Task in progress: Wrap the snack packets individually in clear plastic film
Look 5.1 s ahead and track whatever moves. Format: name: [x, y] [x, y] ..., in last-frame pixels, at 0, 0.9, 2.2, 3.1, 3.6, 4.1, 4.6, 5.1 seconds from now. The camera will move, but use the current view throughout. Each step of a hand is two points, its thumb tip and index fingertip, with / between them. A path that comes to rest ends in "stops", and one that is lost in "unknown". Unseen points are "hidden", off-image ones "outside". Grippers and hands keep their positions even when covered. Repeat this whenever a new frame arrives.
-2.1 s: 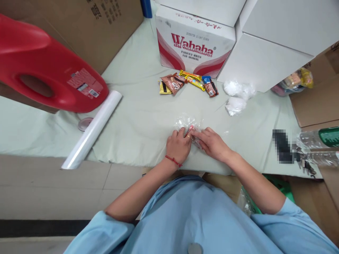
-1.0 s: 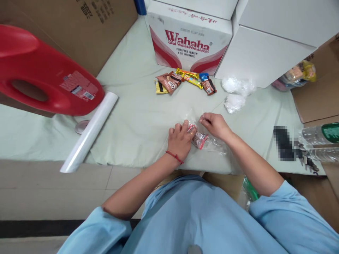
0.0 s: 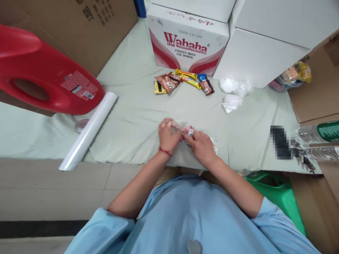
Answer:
red snack packet: [188, 132] [194, 138] [192, 133] [233, 130] [248, 116] [262, 103] [273, 92] [273, 92]
clear plastic film piece: [191, 135] [204, 143] hidden hidden hidden hidden hidden hidden
clear plastic film piece: hidden hidden hidden hidden hidden hidden [237, 88] [206, 106]
left hand: [183, 129]/[178, 128] [192, 150]/[201, 141] [169, 157]/[173, 154] [200, 140]/[195, 134] unknown
right hand: [190, 140]/[182, 135] [220, 143]/[220, 136] [193, 136]/[192, 132] [242, 132]/[240, 126] unknown

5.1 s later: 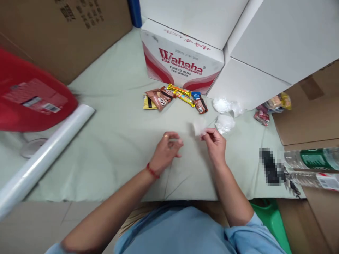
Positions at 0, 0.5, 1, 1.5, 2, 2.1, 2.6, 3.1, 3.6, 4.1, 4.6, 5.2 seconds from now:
clear plastic film piece: [200, 130] [193, 130] [191, 135] [189, 137] [194, 136] [198, 138] [189, 135] [192, 136] [188, 139] [188, 136] [187, 144] [192, 146]
left hand: [182, 141]/[178, 139] [181, 135]/[175, 135] [187, 141]/[183, 141] [174, 129]/[174, 131] [165, 122]/[166, 128] [169, 125]/[170, 130] [171, 125]/[173, 130] [165, 120]/[164, 126] [184, 137]/[180, 139] [164, 129]/[159, 127] [155, 138]/[156, 126] [175, 135]/[174, 124]
right hand: [203, 132]/[202, 131] [207, 133]/[209, 132] [205, 133]/[203, 128] [202, 132]/[203, 132] [218, 136]/[220, 137] [225, 140]/[227, 140] [189, 146]/[188, 146] [192, 145]/[194, 147] [185, 140]/[189, 143] [211, 141]/[214, 144] [225, 143]/[225, 143] [169, 186]/[163, 172]

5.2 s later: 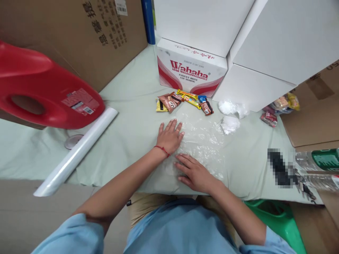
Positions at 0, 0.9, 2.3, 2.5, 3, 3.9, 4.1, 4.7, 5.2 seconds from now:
clear plastic film piece: [199, 145] [191, 152] stops
large light brown snack packet: [169, 102] hidden [187, 140] [187, 140] [187, 140] [189, 143] [196, 143] [195, 136] [194, 142]
blue snack packet: [202, 99] [202, 99] [201, 100] [202, 99] [194, 143] [202, 115] stops

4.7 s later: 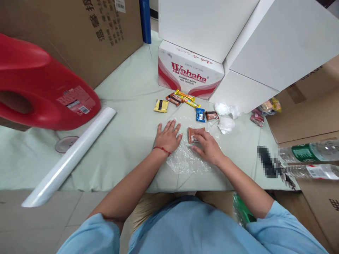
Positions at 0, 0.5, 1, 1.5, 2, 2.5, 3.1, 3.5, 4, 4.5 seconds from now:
clear plastic film piece: [190, 151] [190, 151] [190, 151] [191, 145] [189, 138] [188, 140] [182, 140] [180, 139] [193, 141] [194, 142]
large light brown snack packet: [196, 135] [195, 142] [193, 144] [193, 144] [193, 144] [191, 142] [186, 140] stops
left hand: [180, 134]/[179, 125] [180, 134]/[179, 125] [179, 134]/[179, 123] [171, 166]/[180, 153] [161, 132]/[157, 128] [184, 146]/[191, 141] [171, 143]/[178, 142] [177, 131]/[168, 128] [199, 149]/[199, 143] [195, 158]/[198, 144]
right hand: [191, 146]/[189, 136] [193, 146]/[191, 136] [209, 173]/[208, 159] [214, 144]/[211, 145] [217, 131]/[215, 131] [196, 128]/[195, 123] [193, 150]/[180, 146] [191, 150]/[179, 147] [195, 163]/[189, 159] [208, 142]/[207, 144]

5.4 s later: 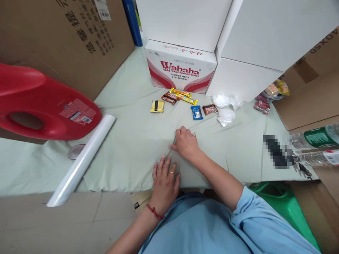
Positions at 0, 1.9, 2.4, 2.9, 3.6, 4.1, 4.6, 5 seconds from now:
clear plastic film piece: hidden [235, 100] [238, 99] [240, 98] [187, 129] [188, 130] stops
left hand: [177, 175]/[178, 164] [163, 159]/[162, 156] [161, 160]/[162, 158] [164, 153]/[166, 150] [184, 125]/[181, 125] [188, 131]/[184, 128] [190, 132]/[186, 127] [191, 128]/[187, 130]
right hand: [171, 144]/[177, 135] [233, 114]/[231, 112] unknown

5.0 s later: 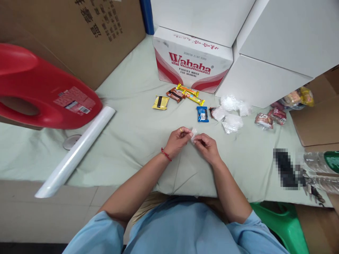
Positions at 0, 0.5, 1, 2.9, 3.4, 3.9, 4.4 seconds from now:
clear plastic film piece: [193, 135] [202, 129] [195, 133] [186, 135] [192, 132] [190, 138] [199, 149]
left hand: [194, 132]/[190, 133] [187, 128]/[182, 130] [186, 127]/[181, 129] [174, 123]/[172, 122] [185, 128]/[177, 122] [177, 129]/[174, 132] [176, 138]/[174, 141]
right hand: [194, 141]/[194, 141] [216, 131]/[218, 131] [201, 139]/[205, 131] [204, 144]/[198, 135] [203, 136]/[203, 136] [208, 136]/[209, 136] [226, 171]/[226, 170]

